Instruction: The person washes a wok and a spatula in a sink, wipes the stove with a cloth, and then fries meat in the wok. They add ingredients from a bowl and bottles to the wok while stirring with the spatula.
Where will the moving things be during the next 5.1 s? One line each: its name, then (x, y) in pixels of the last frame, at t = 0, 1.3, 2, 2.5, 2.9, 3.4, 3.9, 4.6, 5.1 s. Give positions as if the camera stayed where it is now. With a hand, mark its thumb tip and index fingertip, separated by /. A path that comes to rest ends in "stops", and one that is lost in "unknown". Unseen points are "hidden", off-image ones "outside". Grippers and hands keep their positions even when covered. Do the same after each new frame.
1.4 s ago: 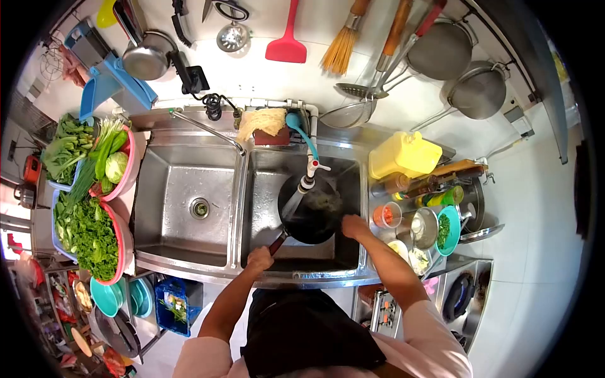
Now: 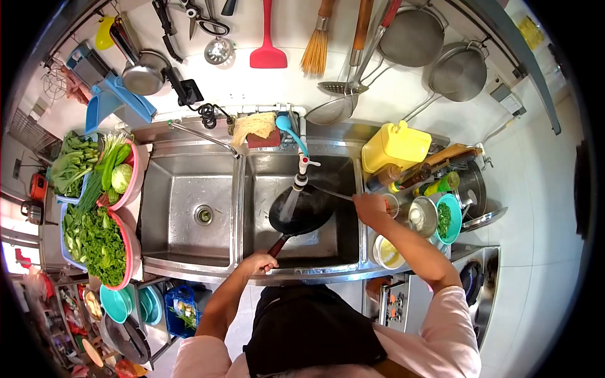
black wok with red handle: (301, 210) (310, 209) (322, 203) (321, 207) (320, 207) (320, 206) (322, 205) (324, 204) (318, 206)
long metal spatula: (326, 191) (339, 213) (344, 209) (346, 219) (334, 218) (332, 229) (335, 228) (330, 226) (342, 226)
left hand: (277, 265)/(271, 263) (262, 248)/(259, 246) (272, 208)/(270, 204) (265, 224)/(262, 225) (265, 231)/(263, 232) (266, 231)/(264, 232) (266, 224)/(266, 224) (270, 220)/(269, 221) (270, 231)/(269, 233)
right hand: (360, 205)/(359, 202) (373, 215)/(369, 212) (375, 233)/(374, 230) (379, 247)/(379, 242) (369, 248)/(368, 239) (359, 257)/(359, 250) (362, 257)/(362, 250) (362, 257)/(356, 255) (365, 254)/(364, 248)

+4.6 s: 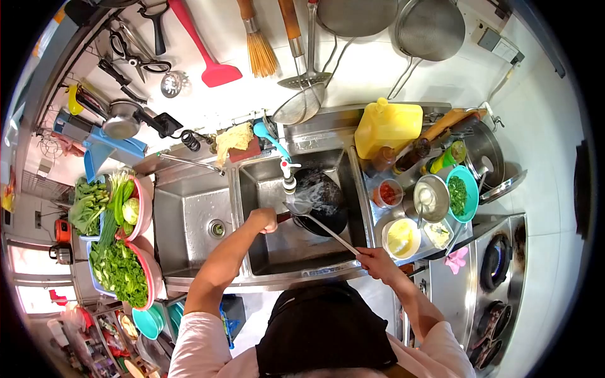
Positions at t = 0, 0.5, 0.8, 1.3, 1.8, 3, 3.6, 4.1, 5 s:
long metal spatula: (322, 226) (336, 224) (321, 233) (319, 235) (320, 238) (327, 230) (323, 236) (337, 233) (300, 223)
left hand: (266, 228)/(266, 229) (268, 238)/(269, 240) (271, 254)/(269, 255) (269, 250)/(270, 250) (269, 251)/(268, 252) (271, 231)/(273, 233) (275, 234)/(272, 235) (273, 231)/(272, 231) (282, 246)/(275, 240)
right hand: (359, 255)/(355, 252) (363, 251)/(364, 244) (356, 255)/(357, 246) (352, 262)/(351, 256) (349, 263)/(349, 254) (358, 264)/(357, 257) (355, 267)/(352, 260) (361, 266)/(363, 257) (298, 232)/(299, 237)

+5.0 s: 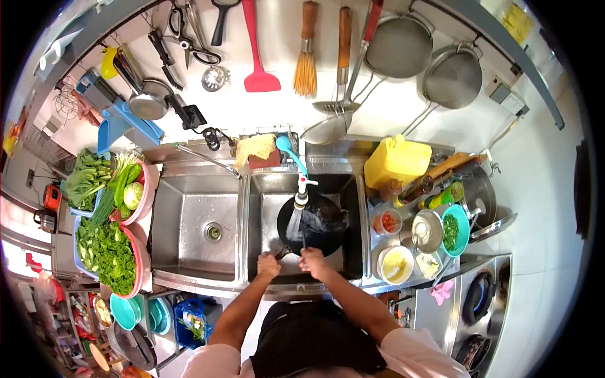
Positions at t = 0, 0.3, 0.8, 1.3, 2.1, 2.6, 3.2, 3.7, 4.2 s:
long metal spatula: (304, 238) (299, 228) (296, 240) (289, 255) (296, 261) stops
bamboo wok brush: (306, 52) (306, 52) (306, 56) (353, 179) (318, 247) (309, 254) (319, 245) (325, 245) (314, 244)
left hand: (280, 258)/(274, 252) (299, 216)/(304, 217) (296, 240)/(299, 243) (284, 269)/(279, 270) (287, 282)/(285, 278) (287, 290)/(285, 282) (289, 297)/(286, 281) (285, 297)/(284, 282) (280, 291)/(285, 301)
right hand: (301, 246)/(301, 251) (304, 221)/(303, 217) (297, 9)/(314, 6) (346, 144)/(355, 127) (320, 257)/(322, 259) (313, 263)/(315, 263) (320, 255)/(322, 257) (328, 256)/(329, 253) (321, 251)/(321, 247)

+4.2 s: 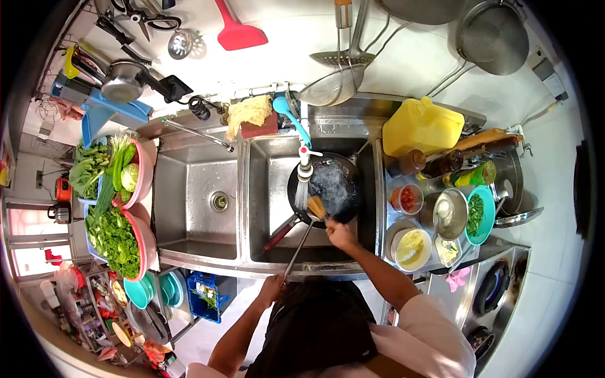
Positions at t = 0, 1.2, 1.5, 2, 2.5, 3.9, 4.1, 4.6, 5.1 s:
long metal spatula: (302, 242) (276, 231) (276, 232) (272, 227) (272, 225) (272, 225) (275, 226) (283, 232) (298, 208)
bamboo wok brush: (324, 215) (331, 230) (348, 199) (319, 222) (342, 198) (352, 191) (319, 221) (334, 189) (348, 197)
left hand: (283, 272)/(288, 282) (268, 272)/(272, 283) (266, 274)/(271, 285) (262, 271)/(268, 281) (264, 267)/(269, 277) (262, 265)/(267, 276) (265, 265)/(268, 273) (272, 263)/(270, 269) (307, 205)/(303, 213)
right hand: (330, 226)/(331, 221) (330, 236)/(332, 226) (344, 210)/(345, 209) (315, 224)/(315, 213) (334, 209)/(335, 199) (349, 206)/(353, 193) (318, 228)/(314, 222) (326, 204)/(330, 201) (350, 211)/(355, 206)

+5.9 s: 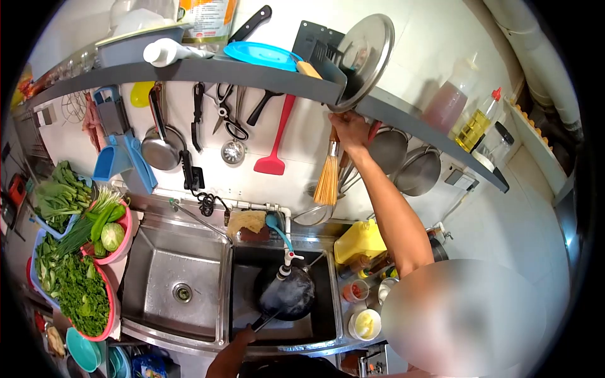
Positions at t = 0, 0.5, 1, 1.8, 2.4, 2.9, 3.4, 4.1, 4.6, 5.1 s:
black wok with red handle: (285, 293) (286, 299) (301, 304) (369, 321) (456, 335) stops
long metal spatula: (268, 318) (280, 317) (287, 327) (358, 349) (445, 345) stops
bamboo wok brush: (332, 161) (319, 151) stops
pink cloth: hidden hidden hidden (407, 341) (407, 341) (407, 341) (407, 341) (407, 341) (407, 341) (416, 355)
left hand: (256, 334)/(247, 323) (286, 333)/(282, 338) (289, 345)/(291, 346) outside (433, 370)/(431, 370) (440, 365)/(438, 364) (400, 371)/(395, 372) outside (406, 368)/(405, 367) (425, 357)/(427, 357)
right hand: (330, 113)/(337, 113) (309, 252)/(309, 248) (302, 280)/(296, 279) outside outside outside outside outside outside outside

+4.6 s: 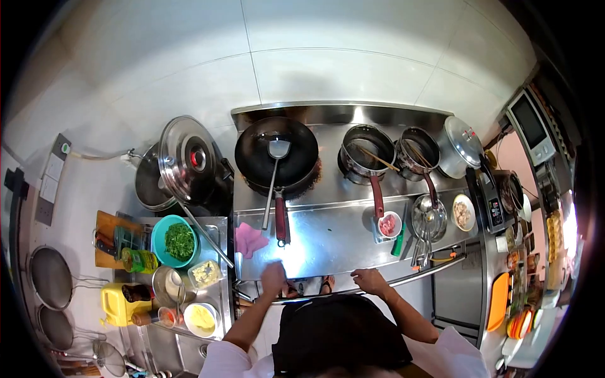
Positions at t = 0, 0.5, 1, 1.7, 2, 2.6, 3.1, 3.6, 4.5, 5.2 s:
pink cloth: (250, 239) (278, 221) (324, 245) (337, 262) (275, 274) (214, 345) outside (262, 274) (191, 370) (214, 359)
left hand: (281, 264)/(281, 262) (282, 216)/(284, 211) (323, 252)/(330, 250) (339, 273)/(346, 265) (278, 282)/(284, 277) (200, 360)/(198, 346) outside (264, 287)/(265, 274) (191, 376)/(185, 371) (203, 366)/(203, 362)
right hand: (355, 276)/(352, 272) (383, 297)/(380, 295) (386, 291)/(382, 288) (382, 287)/(379, 286) (374, 287)/(370, 288) (309, 304)/(305, 302) (319, 304)/(319, 305) (333, 291)/(329, 290) (320, 287)/(318, 288) (325, 289)/(323, 289)

